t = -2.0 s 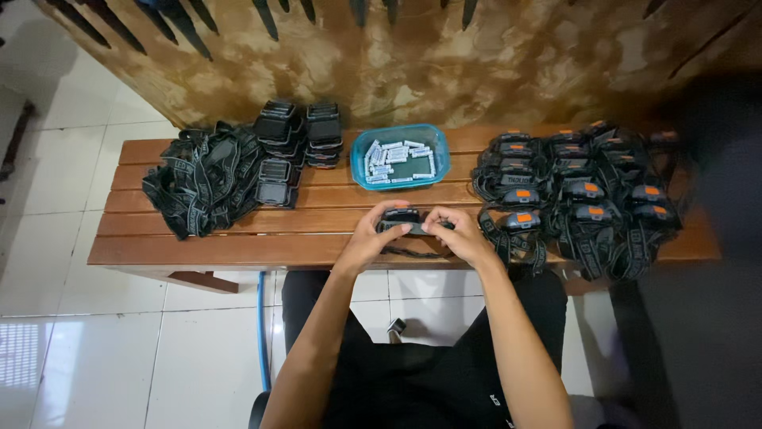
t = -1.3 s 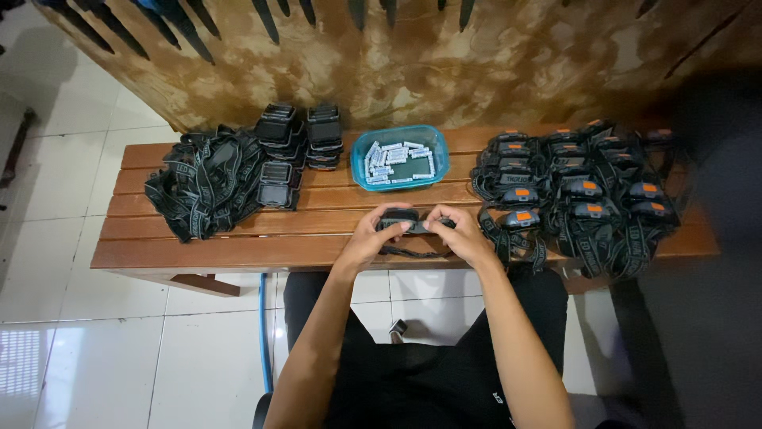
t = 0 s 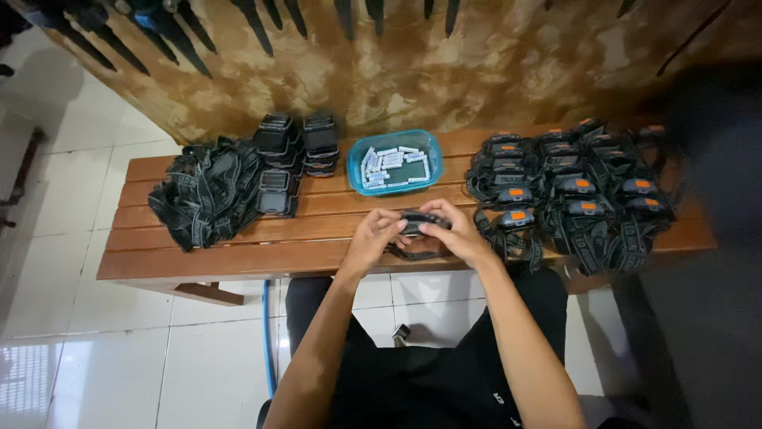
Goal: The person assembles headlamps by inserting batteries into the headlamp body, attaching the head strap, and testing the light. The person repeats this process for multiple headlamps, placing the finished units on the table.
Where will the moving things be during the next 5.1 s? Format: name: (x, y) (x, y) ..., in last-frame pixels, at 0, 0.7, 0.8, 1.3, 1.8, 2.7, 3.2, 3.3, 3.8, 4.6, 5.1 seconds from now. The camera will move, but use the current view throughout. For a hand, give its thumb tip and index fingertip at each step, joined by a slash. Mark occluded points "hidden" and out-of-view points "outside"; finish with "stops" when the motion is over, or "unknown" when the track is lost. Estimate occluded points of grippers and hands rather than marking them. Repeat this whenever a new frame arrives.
headlamp with orange button and strap: (418, 224) (426, 222) (426, 223) (430, 225) (426, 228) (439, 226) (448, 210) (449, 211) (439, 221) (389, 306) (395, 309)
left hand: (404, 223)/(401, 215) (408, 225)/(410, 223) (405, 225)/(409, 224) (406, 224)/(408, 227) (397, 217)/(403, 217) (408, 231)/(407, 222) (400, 265)/(394, 241) (391, 263)/(384, 240) (375, 258)/(368, 245) (392, 306)/(393, 285) (392, 294)/(376, 303)
right hand: (422, 226)/(421, 207) (432, 228)/(420, 206) (431, 230)/(420, 207) (420, 231)/(421, 213) (419, 219)/(414, 217) (444, 207)/(430, 207) (457, 199)/(456, 184) (457, 199)/(456, 185) (428, 224)/(433, 205) (404, 307)/(399, 278) (405, 312)/(400, 283)

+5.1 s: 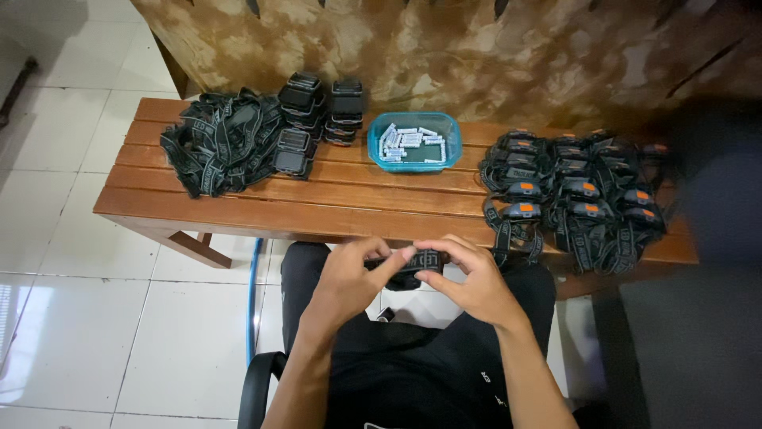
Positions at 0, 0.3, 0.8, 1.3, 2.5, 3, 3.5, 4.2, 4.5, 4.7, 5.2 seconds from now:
headlamp with orange button and strap: (411, 269) (427, 279) (432, 274) (428, 269) (449, 262) (437, 261) (434, 265) (402, 242) (408, 247) (412, 249) (413, 260)
left hand: (411, 254)/(392, 262) (399, 242)/(396, 272) (392, 252)/(392, 252) (390, 262)/(383, 249) (371, 242)/(377, 239) (420, 256)/(417, 226) (424, 259)/(425, 251) (386, 236)/(395, 223) (388, 239)/(409, 230) (395, 242)/(416, 222) (400, 240)/(429, 236)
right hand: (420, 273)/(418, 245) (419, 275)/(417, 249) (432, 261)/(427, 241) (425, 283)/(424, 249) (449, 232)/(439, 230) (442, 210)/(415, 221) (437, 207)/(416, 220) (408, 267)/(409, 263) (431, 253)/(428, 256) (441, 251)/(438, 255) (433, 269)/(433, 270)

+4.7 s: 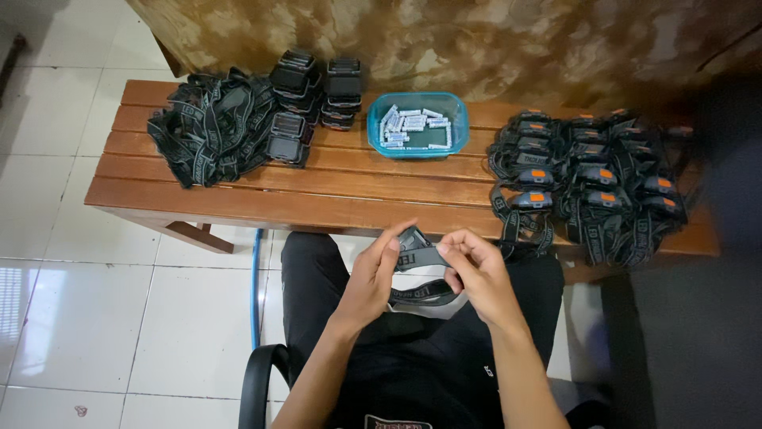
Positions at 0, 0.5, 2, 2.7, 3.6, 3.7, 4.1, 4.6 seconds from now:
headlamp with orange button and strap: (412, 245) (412, 260) (420, 253) (429, 190) (424, 182) stops
left hand: (394, 240)/(417, 217) (398, 241)/(430, 235) (429, 274)/(422, 229) (422, 197)/(424, 175) (418, 189)/(412, 166) (419, 191)/(414, 169) (415, 192)/(412, 173) (419, 193)/(415, 176)
right hand: (443, 247)/(440, 251) (434, 269)/(434, 269) (427, 274)/(427, 230) (440, 187)/(447, 172) (420, 180)/(419, 177) (417, 183)/(418, 180) (418, 182)/(421, 178) (423, 181)/(420, 177)

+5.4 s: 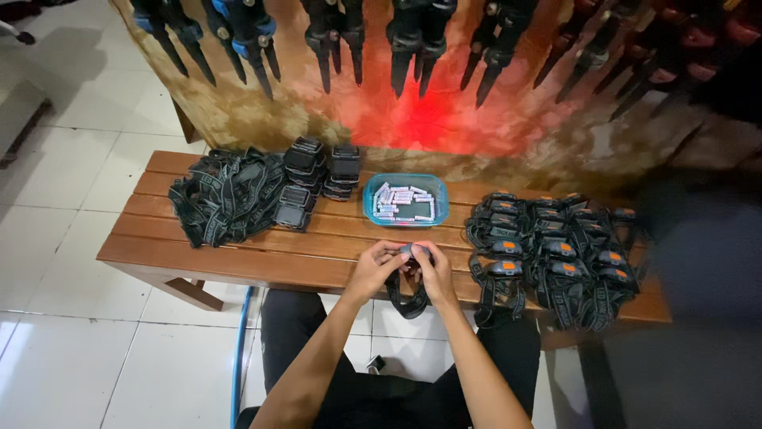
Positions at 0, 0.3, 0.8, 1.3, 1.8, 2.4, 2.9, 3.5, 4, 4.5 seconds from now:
headlamp with orange button and strap: (413, 253) (417, 249) (416, 248) (413, 248) (416, 250) (416, 245) (428, 241) (433, 243) (492, 245) (738, 258)
right hand: (417, 245)/(413, 244) (417, 248)/(415, 243) (417, 250)/(412, 245) (418, 249)/(414, 245) (415, 250)/(412, 245) (413, 257)/(414, 241) (406, 260)/(416, 235) (418, 251)/(426, 236) (466, 250)/(468, 240) outside/(743, 258)

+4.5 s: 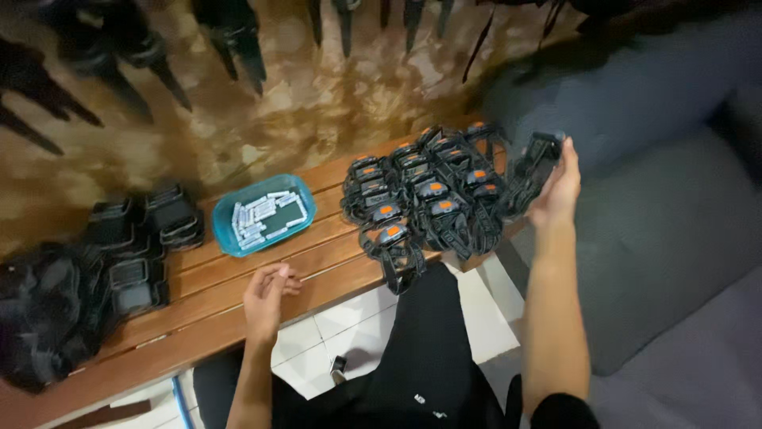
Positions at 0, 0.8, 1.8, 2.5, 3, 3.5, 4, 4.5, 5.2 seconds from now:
headlamp with orange button and strap: (542, 155) (506, 143) (512, 135) (469, 155) stops
open black headlamp body: (174, 209) (174, 209) (174, 209) (174, 209) (174, 209) (172, 204) (168, 220) (302, 277) (293, 271)
left hand: (284, 270)/(286, 265) (485, 160)/(482, 141) (482, 175)/(479, 156) (247, 287)/(256, 285) (132, 246)/(110, 245) (199, 209)/(148, 213) (198, 234)/(142, 220) (303, 304)/(285, 263) (280, 287)/(274, 278)
right hand: (574, 144)/(560, 139) (503, 138)/(505, 141) (502, 146)/(502, 145) (314, 245)/(310, 245) (325, 238)/(325, 241) (325, 237)/(324, 242) (327, 236)/(326, 241) (313, 255)/(304, 248) (317, 266)/(311, 260)

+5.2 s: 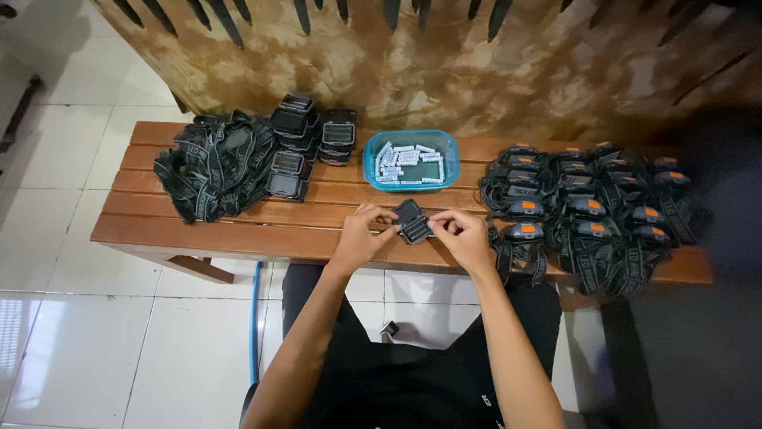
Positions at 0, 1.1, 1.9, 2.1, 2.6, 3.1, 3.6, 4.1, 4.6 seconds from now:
open black headlamp body: (412, 222) (422, 229) (422, 229) (422, 229) (427, 224) (428, 215) stops
small white battery: hidden hidden (449, 206) (447, 207) (438, 214) (432, 214) (429, 212) (427, 214) (428, 219)
left hand: (398, 230)/(397, 219) (395, 174)/(391, 170) (449, 211)/(451, 204) (443, 211)/(442, 194) (437, 249)/(416, 216) (425, 240)/(423, 202) stops
right hand: (434, 227)/(432, 219) (446, 210)/(444, 211) (444, 217)/(443, 203) (441, 213)/(440, 206) (435, 219)/(438, 205) (432, 221)/(430, 210) (431, 221)/(432, 204) (429, 221)/(427, 207) (428, 222)/(425, 212)

